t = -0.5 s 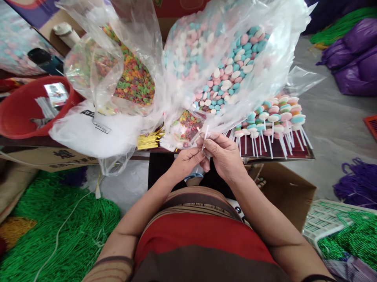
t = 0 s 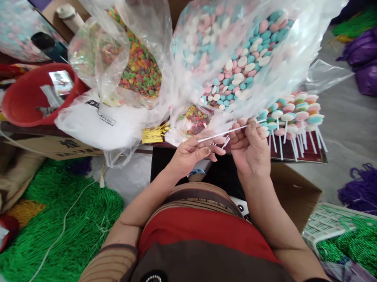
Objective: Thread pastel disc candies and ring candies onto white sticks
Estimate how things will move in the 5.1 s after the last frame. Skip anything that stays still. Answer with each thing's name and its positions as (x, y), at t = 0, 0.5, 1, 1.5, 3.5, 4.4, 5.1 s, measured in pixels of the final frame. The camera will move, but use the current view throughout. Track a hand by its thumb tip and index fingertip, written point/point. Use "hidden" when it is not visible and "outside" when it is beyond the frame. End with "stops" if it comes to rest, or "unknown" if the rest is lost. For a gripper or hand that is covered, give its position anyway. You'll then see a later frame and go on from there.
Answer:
white stick: (230, 131) (217, 143) (220, 143) (240, 137) (253, 117) (245, 120) (221, 142)
white disc candy: hidden hidden hidden hidden (238, 123) (227, 126) (215, 127)
left hand: (209, 148)/(216, 135) (198, 136)/(203, 137) (213, 130)/(214, 135) (212, 98)/(214, 99) (201, 103)/(204, 105) (233, 127)/(223, 131) (218, 121)/(216, 124)
right hand: (248, 121)/(241, 122) (249, 136)/(250, 136) (222, 149)/(215, 146) (239, 145)/(231, 142) (237, 121)/(236, 126) (228, 126)/(225, 124) (223, 150)/(215, 141)

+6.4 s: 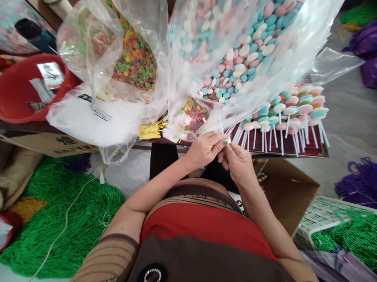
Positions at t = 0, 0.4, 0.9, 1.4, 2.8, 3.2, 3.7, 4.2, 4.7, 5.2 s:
white stick: (224, 135) (233, 131) (229, 133) (228, 133) (210, 122) (209, 129) (203, 133) (205, 132) (204, 135) (203, 136)
white disc candy: (227, 141) (233, 140) (230, 141) (229, 142) (213, 129) (212, 136) (207, 139) (208, 137) (207, 141) (205, 142)
blue disc candy: (227, 138) (232, 136) (230, 138) (229, 138) (213, 125) (211, 132) (206, 136) (207, 134) (206, 138) (204, 139)
yellow ring candy: hidden hidden hidden hidden hidden (189, 116) (194, 117) (203, 129) (201, 131) (201, 131)
green ring candy: hidden hidden hidden hidden hidden hidden hidden hidden (195, 118) (203, 123)
left hand: (225, 141)/(229, 137) (195, 117)/(199, 117) (198, 119)/(201, 118) (199, 117)/(201, 122) (184, 132)/(187, 130) (189, 118)/(190, 118) (199, 116)/(192, 118) (203, 126)/(202, 125) (194, 113)/(190, 111) (198, 122)/(202, 118)
right hand: (224, 141)/(222, 155) (232, 140)/(225, 147) (229, 142)/(221, 148) (228, 143)/(221, 149) (213, 133)/(210, 135) (211, 139)/(209, 149) (208, 144)/(207, 155) (205, 141)/(204, 149) (206, 145)/(201, 152) (204, 146)/(200, 156)

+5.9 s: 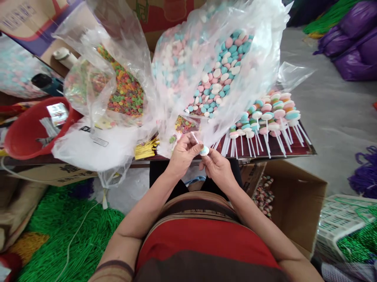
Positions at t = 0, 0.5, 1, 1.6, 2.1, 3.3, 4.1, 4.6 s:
white stick: (200, 146) (216, 139) (215, 143) (227, 129) (221, 127) (215, 135) (205, 152) (207, 152)
white disc candy: (205, 153) (218, 147) (216, 150) (227, 135) (220, 135) (216, 144) (208, 159) (207, 157)
blue disc candy: (204, 150) (218, 144) (216, 147) (227, 131) (220, 132) (216, 140) (207, 156) (207, 154)
yellow ring candy: (202, 147) (217, 142) (215, 145) (227, 128) (221, 128) (215, 137) (205, 153) (206, 150)
green ring candy: (201, 146) (217, 139) (215, 143) (227, 126) (220, 126) (214, 135) (204, 151) (205, 148)
white disc candy: hidden hidden (202, 106) (198, 111) (206, 138) (197, 139) (196, 136) (206, 143)
left hand: (205, 143)/(199, 137) (205, 112)/(207, 112) (200, 107)/(202, 107) (203, 109)/(197, 108) (210, 139)/(204, 136) (198, 135)/(200, 137) (194, 139)/(196, 131) (201, 144)/(206, 138)
right hand: (201, 153)/(197, 151) (215, 147)/(211, 137) (215, 150)/(209, 141) (218, 135)/(218, 129) (208, 136)/(212, 128) (208, 145)/(207, 145) (206, 160)/(199, 156) (204, 159)/(202, 160)

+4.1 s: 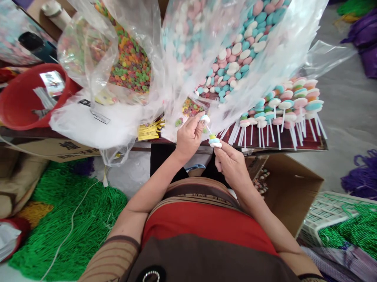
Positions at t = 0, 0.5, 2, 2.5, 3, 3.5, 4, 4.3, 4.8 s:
white stick: (213, 137) (215, 138) (223, 123) (208, 127) (209, 130) (206, 127) (206, 128) (203, 123) (211, 120)
white disc candy: (216, 145) (215, 142) (224, 133) (213, 136) (213, 140) (211, 136) (210, 137) (206, 134) (213, 131)
blue disc candy: (214, 142) (215, 139) (224, 130) (212, 133) (212, 137) (210, 134) (209, 134) (205, 131) (212, 128)
yellow ring candy: (213, 139) (214, 136) (223, 127) (210, 130) (210, 134) (208, 131) (207, 131) (204, 128) (211, 125)
green ring candy: (212, 136) (214, 133) (223, 124) (209, 128) (209, 132) (207, 129) (206, 130) (204, 126) (211, 123)
white disc candy: (205, 119) (214, 129) (222, 117) (207, 123) (206, 126) (205, 124) (204, 124) (203, 121) (211, 116)
blue disc candy: hidden hidden (223, 120) (208, 126) (207, 129) (206, 126) (206, 126) (204, 124) (211, 120)
yellow ring candy: hidden hidden hidden (196, 107) (199, 113) (200, 118) (202, 121) (205, 118) (210, 114)
left hand: (204, 121)/(206, 114) (209, 129)/(214, 123) (192, 110)/(197, 113) (198, 104)/(196, 103) (203, 112)/(200, 109) (199, 105)/(197, 107) (203, 108)/(202, 118) unknown
right hand: (213, 145)/(206, 142) (212, 144)/(208, 145) (224, 140)/(218, 145) (213, 143)/(208, 147) (215, 145)/(209, 150) (212, 143)/(209, 148) (212, 142)/(208, 148) (205, 136)/(201, 144) (213, 133)/(209, 141)

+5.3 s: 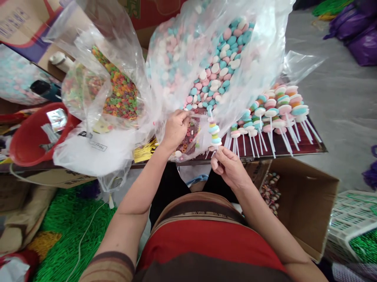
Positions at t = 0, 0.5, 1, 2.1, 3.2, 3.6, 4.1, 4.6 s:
white stick: (214, 133) (221, 132) (229, 117) (214, 113) (203, 118) (204, 122) (202, 141) (197, 152)
white disc candy: (216, 144) (222, 144) (226, 127) (214, 123) (207, 130) (206, 133) (207, 150) (205, 162)
blue disc candy: (216, 141) (222, 140) (227, 124) (213, 119) (206, 127) (206, 129) (206, 147) (204, 159)
yellow ring candy: (216, 137) (221, 137) (228, 119) (214, 115) (205, 123) (206, 125) (204, 143) (202, 156)
green ring candy: (215, 136) (221, 135) (229, 117) (214, 113) (205, 121) (205, 123) (203, 141) (200, 155)
white disc candy: (214, 128) (220, 128) (232, 110) (214, 107) (203, 114) (203, 116) (201, 134) (197, 149)
blue disc candy: (214, 132) (221, 131) (231, 113) (214, 110) (203, 117) (204, 119) (202, 137) (199, 152)
yellow ring candy: (213, 125) (220, 125) (234, 105) (214, 103) (202, 111) (203, 112) (199, 132) (195, 147)
pink disc candy: hidden hidden hidden (191, 126) (191, 133) (195, 137) (182, 132) (186, 135)
blue disc candy: hidden hidden (189, 112) (202, 128) (198, 133) (197, 135) (181, 130) (187, 131)
white disc candy: hidden hidden (183, 113) hidden (191, 127) stops
left hand: (190, 116)/(195, 115) (192, 101)/(194, 98) (186, 115)/(183, 112) (189, 125)/(190, 124) (193, 136)/(193, 140) (198, 138)/(197, 134) (185, 130)/(185, 132) (187, 134)/(186, 131)
right hand: (214, 150)/(210, 152) (220, 150)/(216, 153) (209, 138)/(213, 137) (198, 125)/(205, 126) (193, 136)/(197, 132) (193, 136)/(197, 138) (203, 153)/(200, 157) (203, 166)/(199, 170)

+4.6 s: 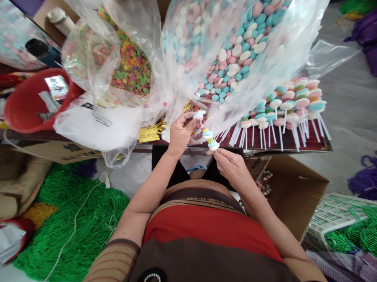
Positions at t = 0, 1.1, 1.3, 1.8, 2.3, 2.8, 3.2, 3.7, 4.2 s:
white stick: (208, 136) (204, 133) (209, 133) (294, 99) (289, 101) stops
pink disc candy: (198, 118) (199, 124) (204, 125) hidden hidden hidden hidden hidden hidden
blue disc candy: (200, 114) (199, 120) (204, 121) hidden hidden hidden hidden hidden hidden
left hand: (201, 116)/(198, 114) (203, 118)/(196, 120) (206, 118)/(201, 121) (199, 118)/(196, 116) (221, 142)/(217, 142) (212, 136)/(213, 136) (206, 135)/(207, 135) (199, 134)/(201, 137) (198, 133)/(201, 135)
right hand: (212, 151)/(206, 155) (211, 144)/(209, 154) (219, 143)/(211, 154) (285, 102)/(279, 114) (257, 132)/(247, 129) (229, 138)/(221, 135) (217, 136)/(210, 134) (214, 137)/(213, 139) (214, 136)/(212, 137)

